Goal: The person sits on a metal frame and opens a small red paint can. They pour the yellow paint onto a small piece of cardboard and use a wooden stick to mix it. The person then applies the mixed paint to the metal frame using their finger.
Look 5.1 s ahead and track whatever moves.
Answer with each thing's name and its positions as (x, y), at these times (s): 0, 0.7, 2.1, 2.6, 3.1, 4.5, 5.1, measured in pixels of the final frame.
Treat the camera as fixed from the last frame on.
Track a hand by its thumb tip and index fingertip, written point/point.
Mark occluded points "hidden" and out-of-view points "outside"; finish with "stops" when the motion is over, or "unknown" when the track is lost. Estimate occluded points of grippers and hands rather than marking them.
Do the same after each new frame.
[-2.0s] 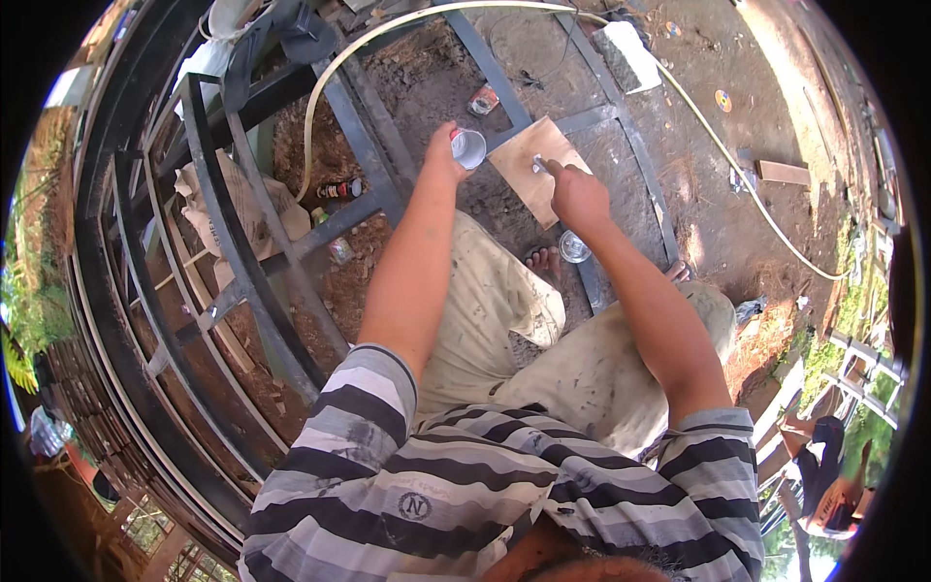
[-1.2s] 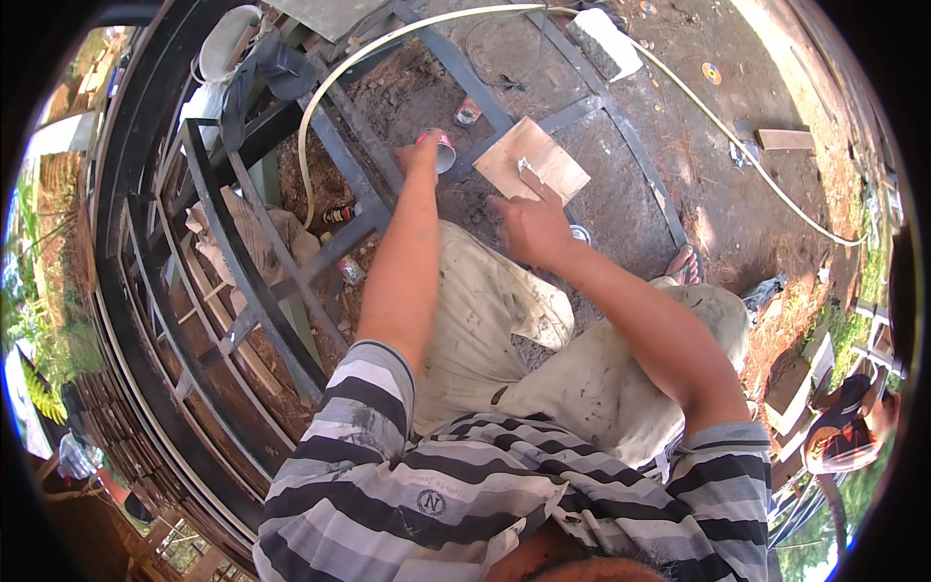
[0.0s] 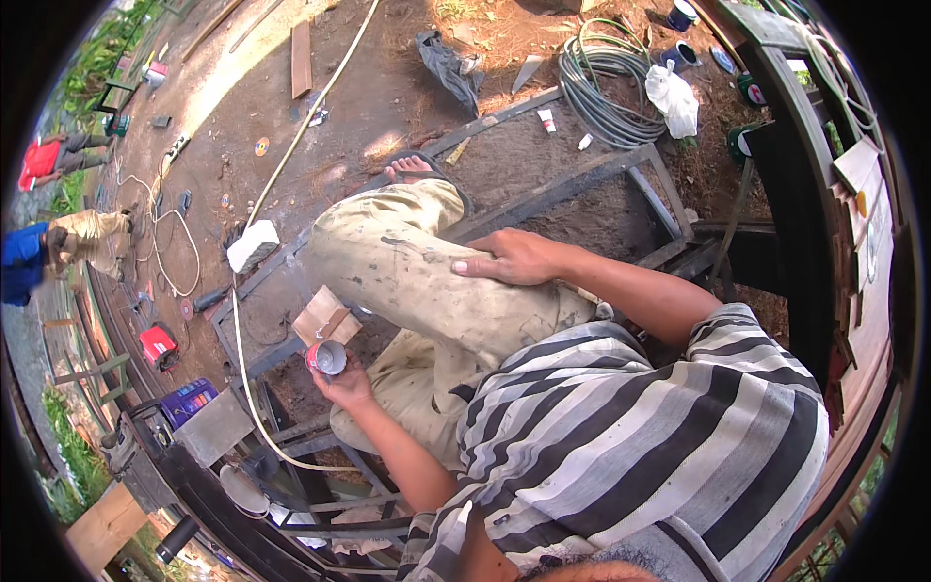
small red can: (327, 358) (313, 361) (358, 333) (324, 342) (186, 348) (242, 284) (262, 236)
round metal can lid: (363, 303) (363, 303) (371, 299) (313, 285) (117, 410) (193, 299) (210, 253)
left hand: (308, 371)/(315, 355) (300, 378)/(301, 362) (340, 349)/(357, 332) (312, 362)/(326, 332) (173, 382)/(187, 314) (227, 303)/(250, 271) (242, 315)/(233, 300)
right hand: (457, 271)/(465, 259) (523, 247)/(562, 254) (376, 285)/(381, 277) (330, 267)/(334, 260) (170, 323)/(138, 313) (285, 297)/(221, 257) (295, 248)/(261, 193)

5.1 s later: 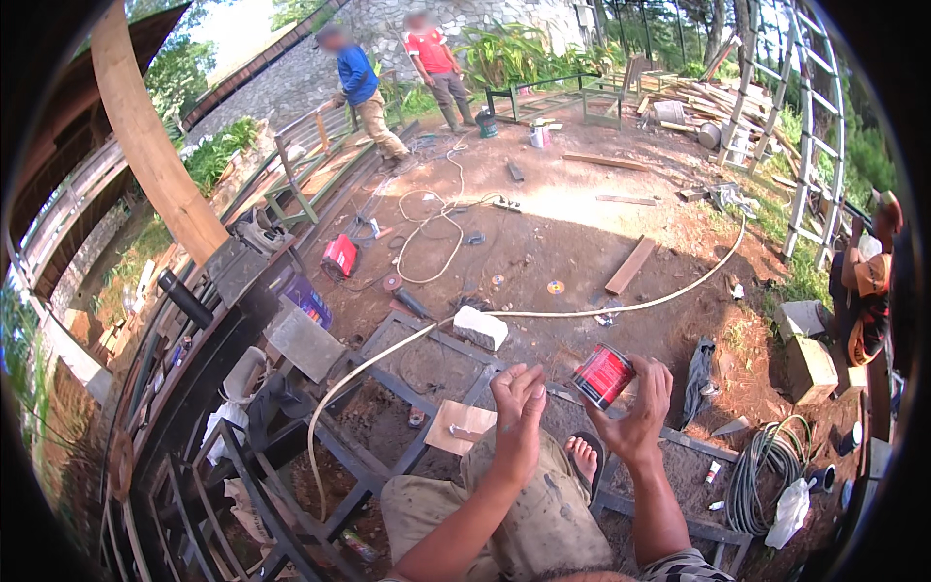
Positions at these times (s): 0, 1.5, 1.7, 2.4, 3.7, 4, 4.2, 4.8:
small red and white tube: (711, 473) (711, 473) (711, 473) (711, 473) (693, 465) (641, 382) (544, 335) (466, 397)
small white tube cap: hidden hidden hidden hidden hidden (658, 386) (575, 328) (495, 377)
left hand: (535, 386)/(525, 368) (549, 413)/(557, 379) (532, 447)/(539, 417) (475, 441)/(478, 441) (494, 503)/(487, 496) (501, 457)/(499, 456) (488, 397)/(502, 388) (458, 394)/(476, 394)

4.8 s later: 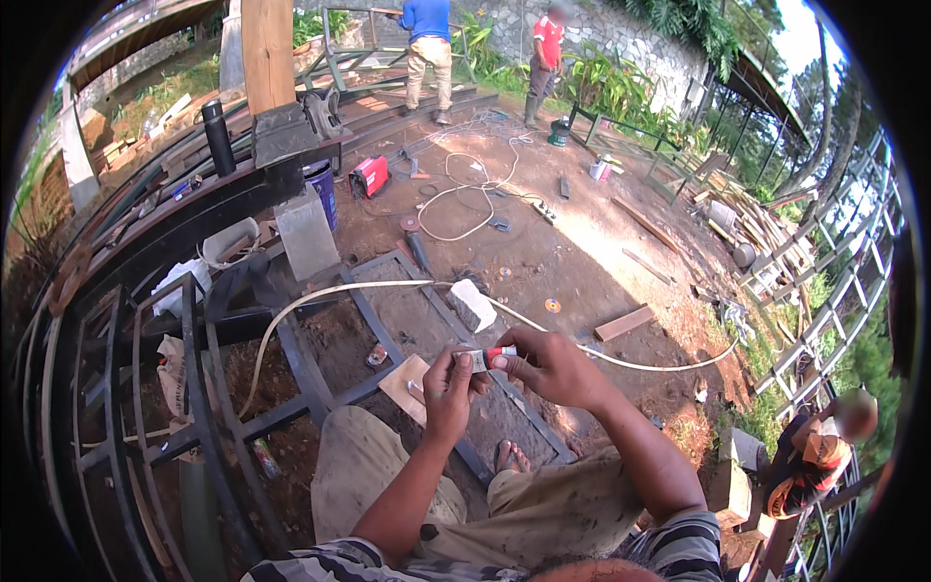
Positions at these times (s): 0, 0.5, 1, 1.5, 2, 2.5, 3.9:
small red and white tube: (486, 359) (473, 357) (477, 359) (487, 360) (497, 367) (484, 385) (480, 361)
small white tube cap: (511, 354) (498, 356) (497, 358) (505, 359) (514, 345) (529, 325) (520, 331)
left hand: (465, 354)/(479, 361) (452, 354)/(467, 370) (449, 356)/(461, 373) (450, 356)/(464, 371) (494, 381)/(493, 368) (490, 389)/(490, 379) (483, 374)/(481, 364)
right hand: (500, 362)/(507, 351) (488, 365)/(505, 362) (495, 370)/(500, 353) (504, 372)/(497, 348) (516, 357)/(506, 329) (522, 341)/(518, 312) (518, 347)/(521, 320)

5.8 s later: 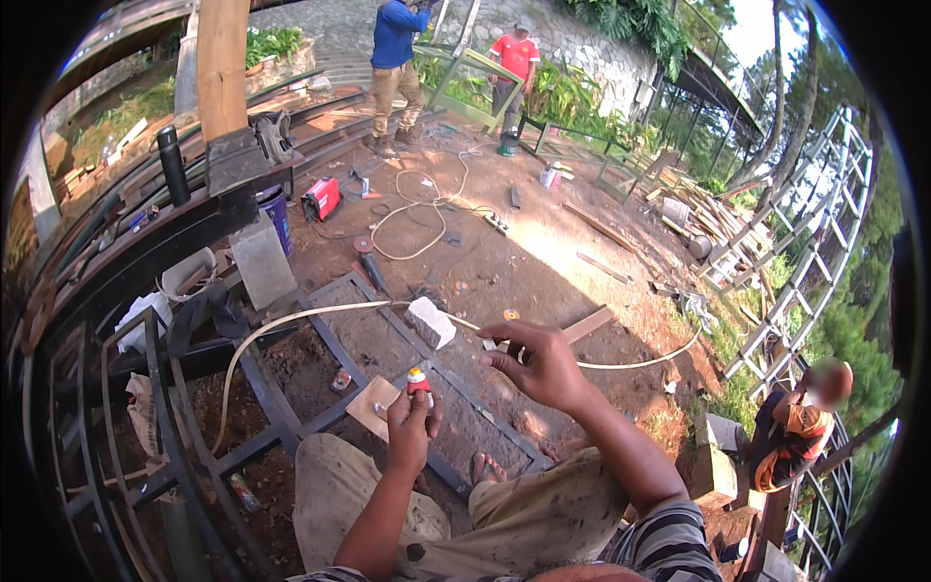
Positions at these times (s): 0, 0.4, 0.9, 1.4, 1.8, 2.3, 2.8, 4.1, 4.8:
small red and white tube: (419, 387) (416, 388) (418, 388) (425, 389) (421, 391) (416, 394) (422, 390) (441, 405) (425, 400)
left hand: (419, 385)/(436, 396) (419, 387)/(433, 398) (413, 387)/(430, 381) (422, 386)/(437, 387) (424, 388)/(434, 394) (417, 391)/(430, 402) (428, 396)/(440, 392) (448, 409)/(446, 402) (437, 402)/(444, 398)

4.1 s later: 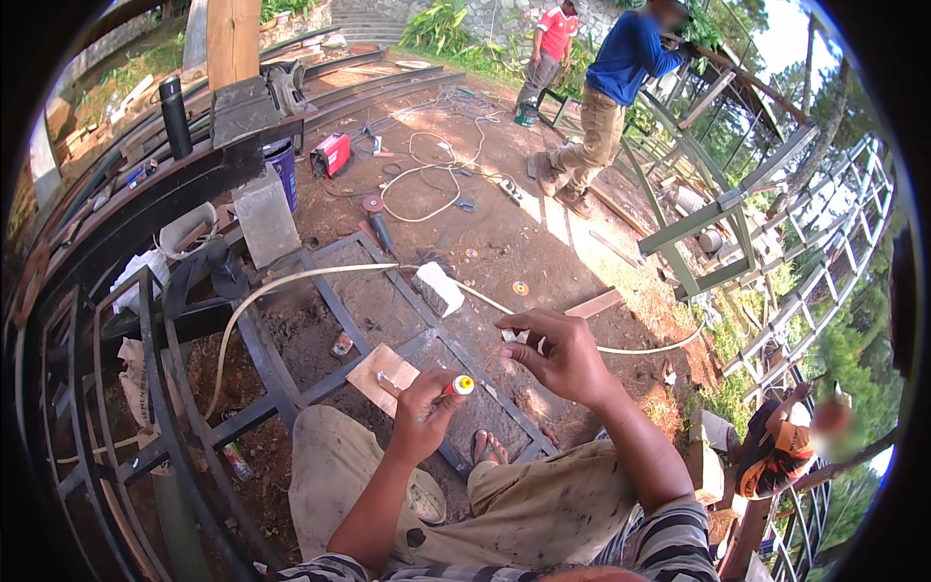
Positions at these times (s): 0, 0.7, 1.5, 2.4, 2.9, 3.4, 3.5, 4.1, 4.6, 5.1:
small red and white tube: (455, 387) (438, 381) (442, 383) (438, 385) (404, 369) (383, 366) (382, 367) (361, 380) stops
small white tube cap: (508, 335) (508, 339) (510, 339) (513, 336) (517, 424) hidden hidden hidden hidden hidden
left hand: (463, 392)/(460, 383) (452, 384)/(459, 379) (446, 380)/(452, 360) (440, 381)/(446, 363) (408, 362)/(415, 355) (388, 367)/(385, 372) (388, 368)/(383, 373) (364, 382)/(355, 380) stops
right hand: (505, 352)/(506, 325) (503, 358)/(503, 328) (506, 358)/(507, 328) (510, 359)/(512, 327) (525, 441)/(524, 407) (503, 516)/(486, 492) (500, 521)/(480, 496) (492, 486)/(484, 468) stops

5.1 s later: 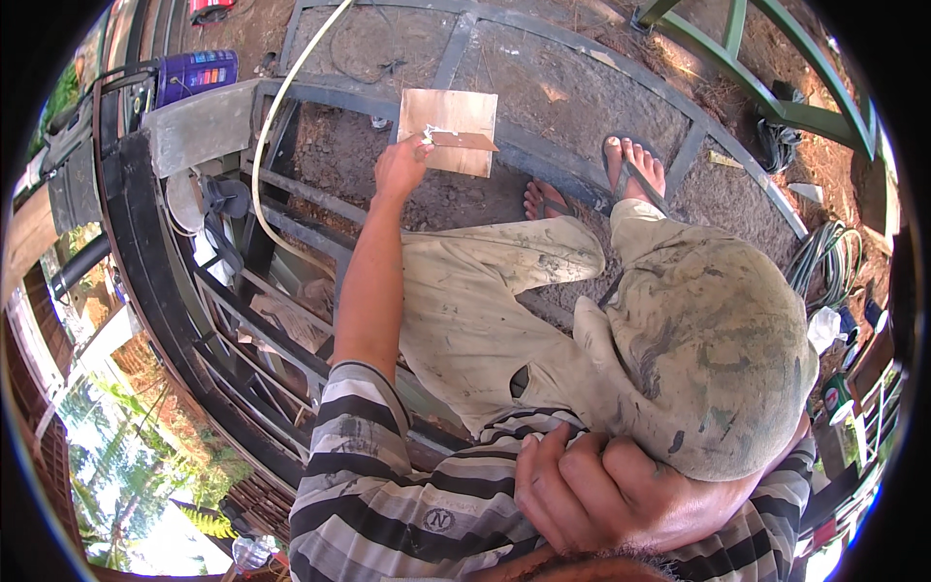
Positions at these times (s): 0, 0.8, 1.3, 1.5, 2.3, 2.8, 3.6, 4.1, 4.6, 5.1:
small red and white tube: (425, 143) (425, 142) (424, 142) (424, 142) (475, 112) (724, 368) (669, 377) (664, 354) (653, 338) (653, 345)
small white tube cap: hidden hidden hidden hidden (585, 485) (734, 441) (679, 404) (683, 377) (670, 370) (674, 370)
left hand: (428, 146)/(421, 145) (430, 145)/(420, 142) (429, 143)/(419, 143) (426, 144)/(414, 145) (488, 116)/(474, 92) (692, 343)/(746, 349) (660, 353)/(710, 360) (652, 343)/(686, 335) (643, 327)/(677, 313) (639, 333)/(671, 323)
right hand: (562, 474)/(539, 457) (563, 471)/(539, 457) (570, 460)/(546, 449) (565, 465)/(541, 454) (579, 474)/(596, 470) (698, 438)/(761, 444) (677, 423)/(707, 421) (682, 401)/(716, 390) (681, 399)/(708, 380) (681, 401)/(708, 380)

